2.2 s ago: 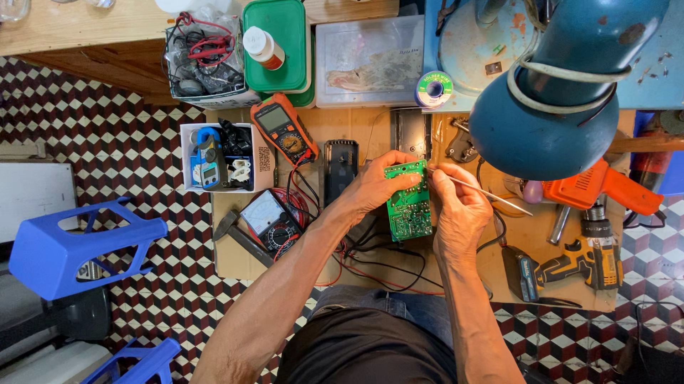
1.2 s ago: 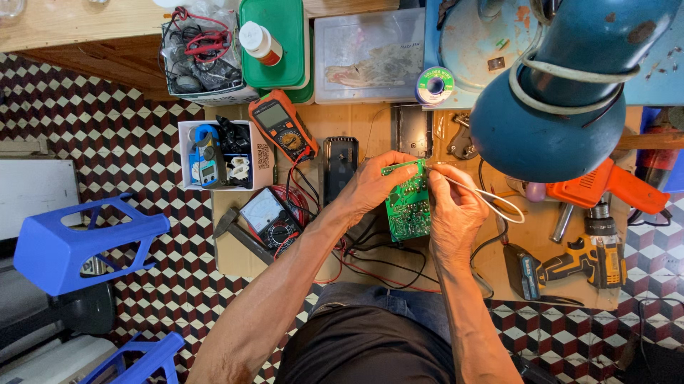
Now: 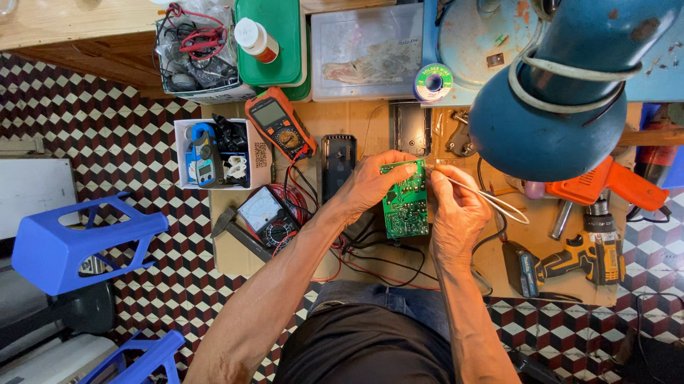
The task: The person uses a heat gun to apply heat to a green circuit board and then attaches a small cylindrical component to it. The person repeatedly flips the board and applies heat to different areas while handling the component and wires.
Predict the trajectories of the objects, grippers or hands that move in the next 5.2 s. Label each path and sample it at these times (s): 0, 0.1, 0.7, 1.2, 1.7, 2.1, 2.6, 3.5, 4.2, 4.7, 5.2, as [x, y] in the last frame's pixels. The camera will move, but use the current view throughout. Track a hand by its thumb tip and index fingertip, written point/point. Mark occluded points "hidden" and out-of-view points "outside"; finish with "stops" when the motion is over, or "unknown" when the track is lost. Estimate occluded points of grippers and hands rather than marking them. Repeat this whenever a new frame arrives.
green circuit board: [405, 199] [405, 199] [405, 200] [406, 199] [405, 199] [405, 201] [383, 220] [624, 283] [447, 190] [439, 187] [451, 186]
looped white wire: [484, 195] [484, 195] [481, 201] [481, 200] [474, 208] [484, 208] [443, 189] [436, 219] stops
left hand: [413, 169]/[419, 166] [413, 169]/[418, 166] [413, 169]/[418, 167] [413, 168]/[419, 166] [413, 170]/[420, 167] [412, 172]/[418, 169] [380, 182]/[396, 178] outside [470, 168]/[472, 178] [465, 165]/[469, 150] [457, 169]/[467, 158]
right hand: [438, 176]/[440, 167] [437, 176]/[438, 167] [433, 177]/[435, 168] [434, 177]/[436, 168] [430, 179]/[431, 170] [436, 182]/[439, 173] [454, 220]/[459, 222] [529, 321]/[552, 267] [439, 233]/[449, 220] [472, 163]/[466, 153] [477, 168]/[476, 155]

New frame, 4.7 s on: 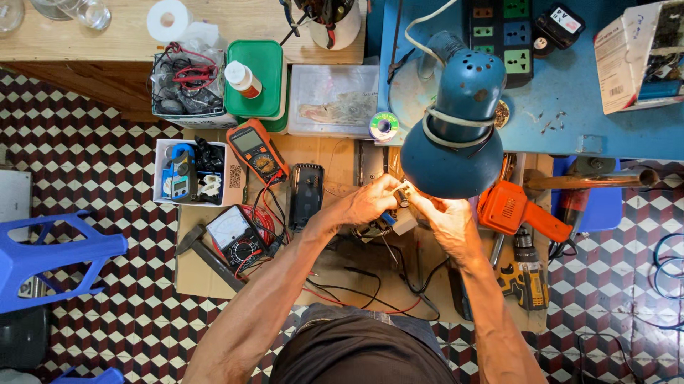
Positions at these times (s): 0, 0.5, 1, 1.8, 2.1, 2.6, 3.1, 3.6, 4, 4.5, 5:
green circuit board: [387, 217] [396, 216] [382, 226] [375, 224] [374, 225] [377, 225] [378, 226] [382, 228] [380, 229] [391, 226] [402, 226]
left hand: [407, 198]/[411, 187] [400, 201]/[409, 193] [388, 210]/[392, 204] [387, 201]/[385, 197] [383, 201]/[381, 200] [388, 200]/[387, 197] [385, 203]/[388, 199] [387, 207]/[387, 203] [384, 209]/[384, 204] [391, 210]/[392, 203] [401, 209]/[404, 199]
right hand: [413, 197]/[410, 190] [418, 202]/[417, 192] [404, 216]/[407, 206] [399, 209]/[404, 200] [397, 209]/[400, 198] [397, 207]/[403, 198] [399, 209]/[405, 202] [402, 213]/[408, 204] [398, 213]/[404, 204] [403, 208]/[405, 197] [416, 206]/[416, 195]

